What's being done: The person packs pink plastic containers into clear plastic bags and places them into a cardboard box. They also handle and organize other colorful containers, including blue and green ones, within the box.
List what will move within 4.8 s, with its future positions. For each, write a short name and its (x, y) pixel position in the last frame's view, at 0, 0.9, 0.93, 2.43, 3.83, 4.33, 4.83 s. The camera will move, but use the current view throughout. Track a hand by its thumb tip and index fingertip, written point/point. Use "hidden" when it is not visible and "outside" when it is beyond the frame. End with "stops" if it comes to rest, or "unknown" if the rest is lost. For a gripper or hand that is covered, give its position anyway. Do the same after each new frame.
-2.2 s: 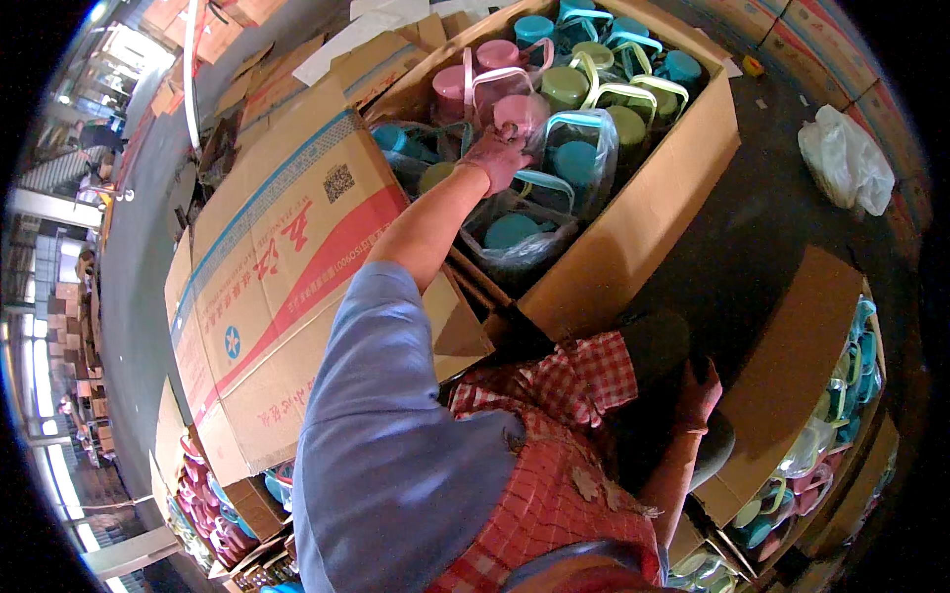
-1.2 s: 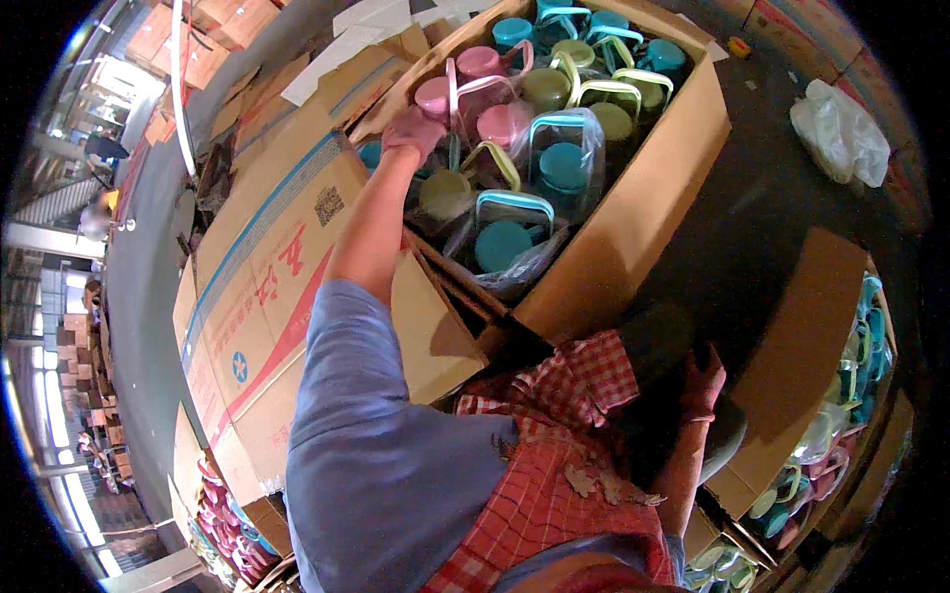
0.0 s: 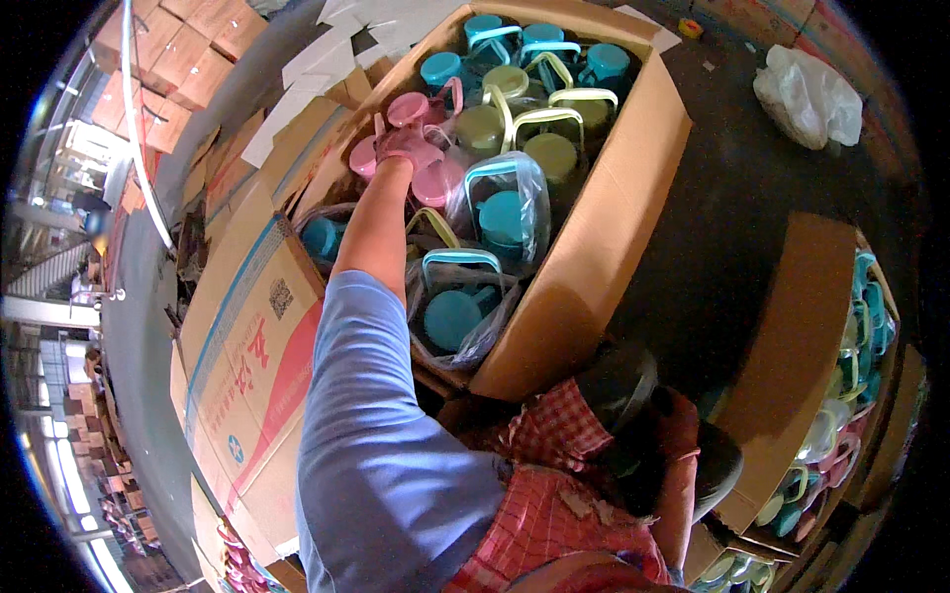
left hand: (435, 154)/(415, 114) (416, 133)/(387, 131) (417, 134)/(387, 133) (419, 105)/(422, 109) (516, 129)/(509, 94) (483, 135)/(483, 120) (551, 133)/(531, 102)
right hand: (652, 404)/(659, 390) (648, 406)/(659, 384) (648, 407)/(660, 384) (647, 403)/(656, 384) (619, 395)/(627, 377) (599, 393)/(607, 381) (617, 421)/(622, 405)

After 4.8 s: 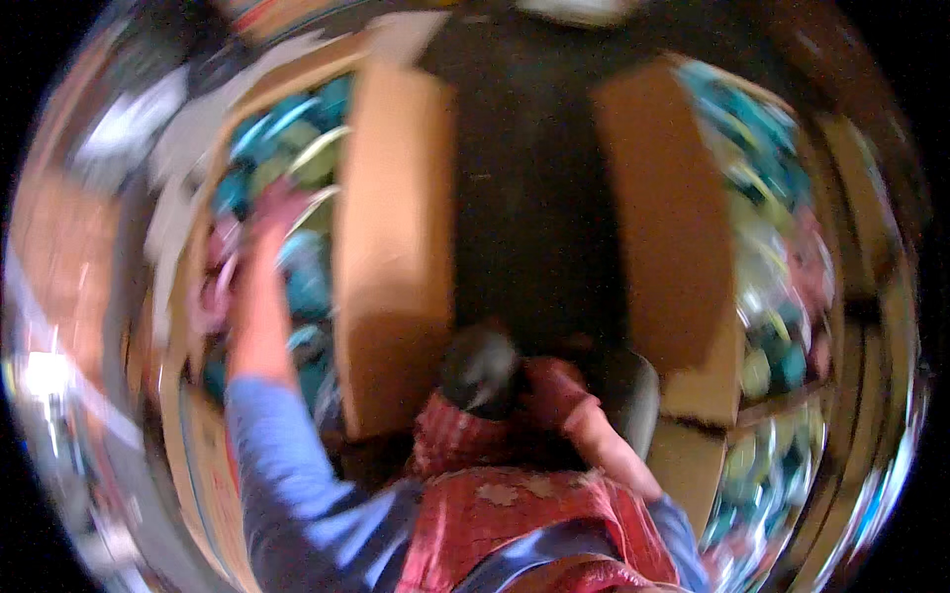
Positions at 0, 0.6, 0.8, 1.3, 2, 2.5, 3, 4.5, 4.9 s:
teal lidded jug: (335, 105) (335, 105) (335, 105) (335, 105) (335, 105) (335, 105) (321, 123) (325, 108) (325, 108)
teal lidded jug: (283, 122) (283, 122) (283, 122) (283, 122) (283, 122) (283, 122) (283, 122) (265, 140) (280, 124)
left hand: (314, 201)/(292, 185) (314, 170)/(305, 160) (310, 170)/(297, 161) (301, 131)/(302, 130) (294, 130)/(283, 131) (306, 152)/(297, 160) (296, 122)/(289, 125) (284, 138)/(264, 139) (276, 155)/(280, 161)
right hand: (520, 397)/(518, 379) (526, 390)/(528, 367) (519, 383)/(521, 355) (539, 391)/(545, 366) (516, 371)/(523, 346) (515, 351)/(513, 343) (534, 360)/(540, 338) (558, 350)/(567, 333) (566, 353)/(570, 340)

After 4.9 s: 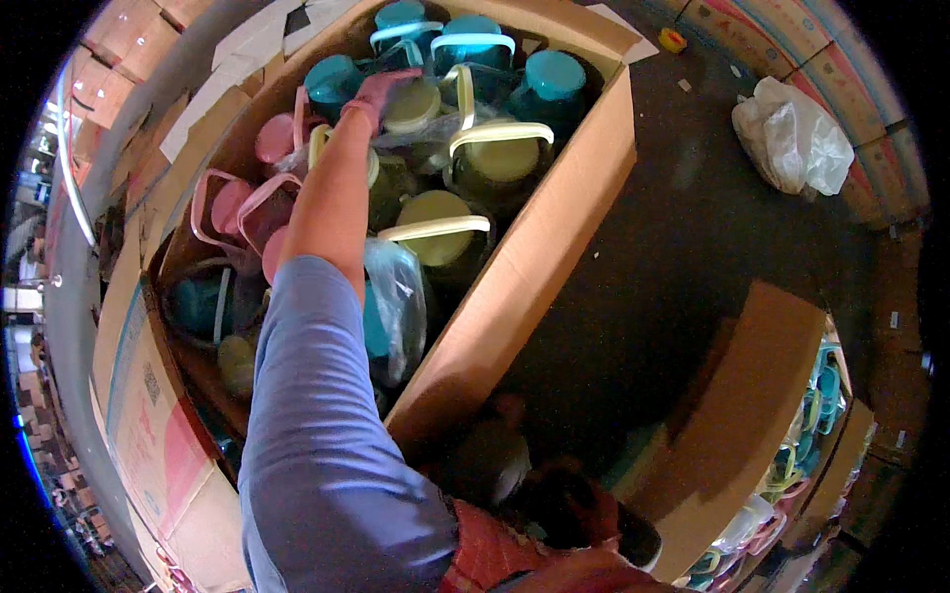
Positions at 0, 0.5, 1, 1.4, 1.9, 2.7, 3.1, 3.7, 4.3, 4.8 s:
teal lidded jug: (334, 83) (346, 62) (307, 89) (307, 89) hidden hidden hidden hidden hidden hidden
green lidded jug: hidden hidden hidden hidden hidden hidden (773, 508) (770, 507) (778, 502) (791, 512)
left hand: (420, 68)/(414, 75) (376, 67)/(363, 71) (392, 58)/(374, 15) (396, 63)/(388, 51) (386, 68)/(376, 59) (757, 368)/(778, 360) (773, 424)/(794, 410) (758, 414)/(757, 388) (748, 425)/(747, 396) (738, 420)/(738, 390)
right hand: (569, 494)/(577, 481) (557, 489)/(575, 456) (559, 488)/(567, 466) (560, 488)/(566, 468) (553, 509)/(564, 492) (763, 502)/(785, 491) (727, 514)/(739, 508) (768, 472)/(760, 482) (764, 497)/(749, 507) (768, 515)/(762, 522)

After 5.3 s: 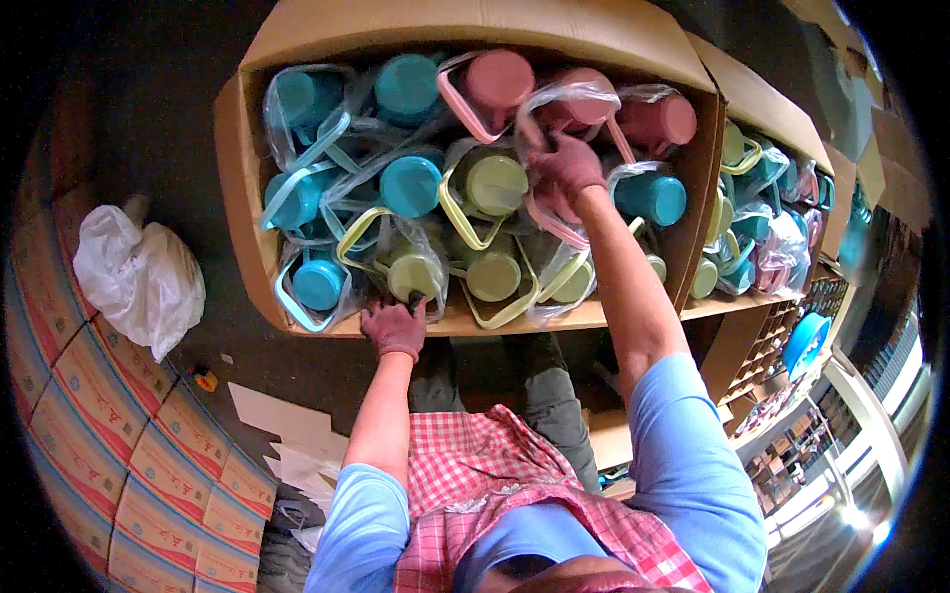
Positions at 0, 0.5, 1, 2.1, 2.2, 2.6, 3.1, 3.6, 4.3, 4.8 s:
pink lidded jug: (659, 120) (659, 120) (637, 150) (660, 126) stops
teal lidded jug: (408, 89) (408, 89) (408, 89) (402, 98) (375, 112) (410, 91) stops
teal lidded jug: (295, 199) (295, 199) (295, 199) (312, 220) (309, 216) (296, 204) stops
teal jug in clear bag: (304, 102) (304, 102) (304, 102) (304, 102) (304, 102) (317, 102) (330, 121) (305, 109) stops
green jug in clear bag: (411, 273) (411, 273) (411, 273) (411, 273) (411, 273) (411, 273) (401, 260) (419, 271) (425, 288) (425, 288)
teal jug in clear bag: (410, 187) (410, 187) (410, 187) (410, 187) (410, 187) (410, 187) (410, 187) (410, 187) (424, 184) (382, 196)
left hand: (422, 301)/(400, 313) (417, 302)/(398, 313) (420, 304)/(399, 318) (317, 248)/(293, 244) (311, 239)/(291, 235) (324, 148)/(308, 111) (349, 151)/(331, 135) (285, 245)/(248, 225) (335, 280)/(322, 274) (323, 302)/(323, 291)
right hand: (528, 155)/(548, 140) (606, 146)/(629, 127) (626, 181)/(634, 170) (342, 156)/(366, 129) (370, 141)/(383, 119) (405, 161)/(427, 125) (379, 274)/(390, 250) (421, 250)/(416, 250) (328, 233)/(354, 216) (362, 248)/(368, 237)

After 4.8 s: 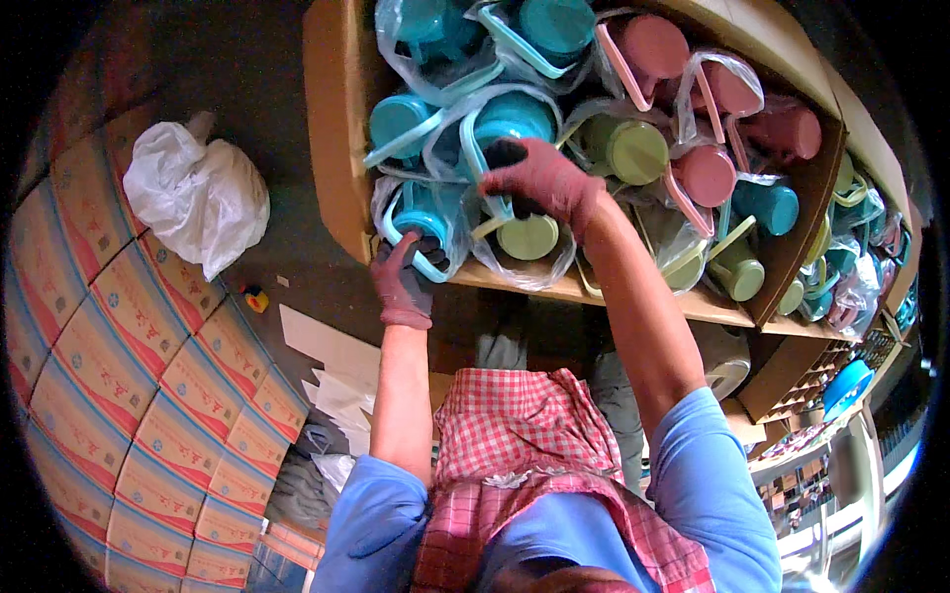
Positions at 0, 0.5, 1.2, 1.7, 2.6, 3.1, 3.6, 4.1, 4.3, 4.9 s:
pink lidded jug: (787, 130) (787, 130) (787, 130) (787, 130) (787, 130) (784, 128) (784, 145) (821, 139) stops
green jug in clear bag: (527, 236) (507, 223) (516, 222) stops
teal lidded jug: (420, 225) (436, 187) (411, 216) stops
teal jug in clear bag: (511, 130) (543, 125) stops
green lidded jug: (739, 274) (739, 274) (745, 263) (759, 281) stops
teal lidded jug: (766, 206) (766, 206) (766, 206) (766, 206) (769, 224) (809, 221) stops
pink lidded jug: (702, 178) (702, 178) (702, 178) (702, 178) (702, 178) (680, 182) (694, 175) stops
green lidded jug: (607, 241) (607, 241) (607, 241) (607, 241) (593, 254) (599, 248) (606, 241) (606, 241) (606, 241) (626, 251)
left hand: (413, 236)/(413, 224) (408, 167)/(424, 154) (643, 275)/(644, 241) (649, 280)/(656, 249) (623, 233)/(630, 215) (649, 254)/(661, 232) (686, 132)/(706, 108) (604, 309)/(619, 273) (597, 311)/(603, 272) (597, 268)/(601, 231)
right hand: (476, 184)/(481, 173) (502, 203)/(515, 159) (728, 284)/(725, 278) (720, 215)/(733, 209) (729, 229)/(739, 219) (704, 140)/(720, 137) (735, 168)/(747, 153) (645, 294)/(640, 260) (658, 311)/(647, 290) (663, 279)/(667, 252)

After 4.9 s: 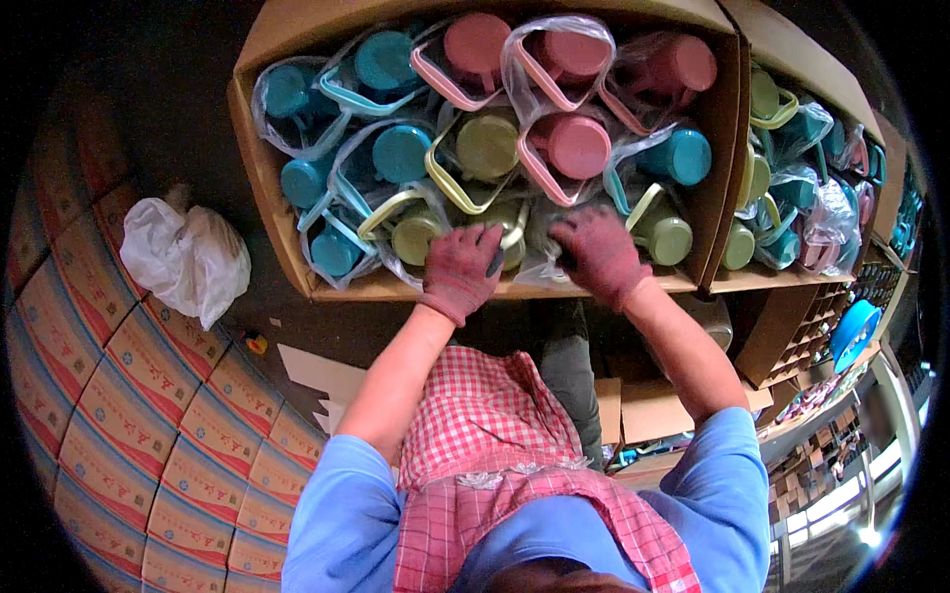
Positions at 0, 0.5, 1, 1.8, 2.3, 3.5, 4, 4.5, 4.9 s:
green lidded jug: (487, 145) (472, 165) (544, 165) (544, 165) (544, 165) hidden hidden hidden hidden
pink jug in clear bag: (566, 55) (566, 55) (562, 58) (538, 9) stops
pink lidded jug: (573, 148) (557, 161) (585, 138) stops
green jug in clear bag: (564, 237) (565, 266) (565, 266) (565, 266) hidden hidden hidden hidden hidden
green lidded jug: (754, 176) (754, 176) (754, 176) (754, 176) (754, 176) (764, 170) (808, 178) stops
green lidded jug: (766, 98) (766, 98) (766, 98) (766, 98) (766, 98) (766, 98) (710, 48) (712, 57) (698, 40)
green lidded jug: (736, 246) (736, 246) (736, 246) (736, 246) (736, 246) (719, 244) stops
teal lidded jug: (786, 248) (786, 248) (786, 248) (786, 248) (786, 248) (786, 248) (761, 236) stops
left hand: (497, 263)/(493, 228) (486, 249)/(482, 222) (462, 147)/(461, 99) (479, 209)/(455, 162) (598, 268)/(615, 214) (705, 154)/(693, 101) (708, 85)/(692, 41) (727, 98)/(708, 51) (725, 140)/(725, 118)
right hand: (566, 259)/(566, 232) (536, 219)/(557, 192) (501, 121)/(532, 105) (671, 282)/(679, 265) (698, 259)/(718, 239) (717, 267)/(731, 241) (727, 205)/(717, 202) (740, 250)/(739, 247) (710, 183)/(714, 178)

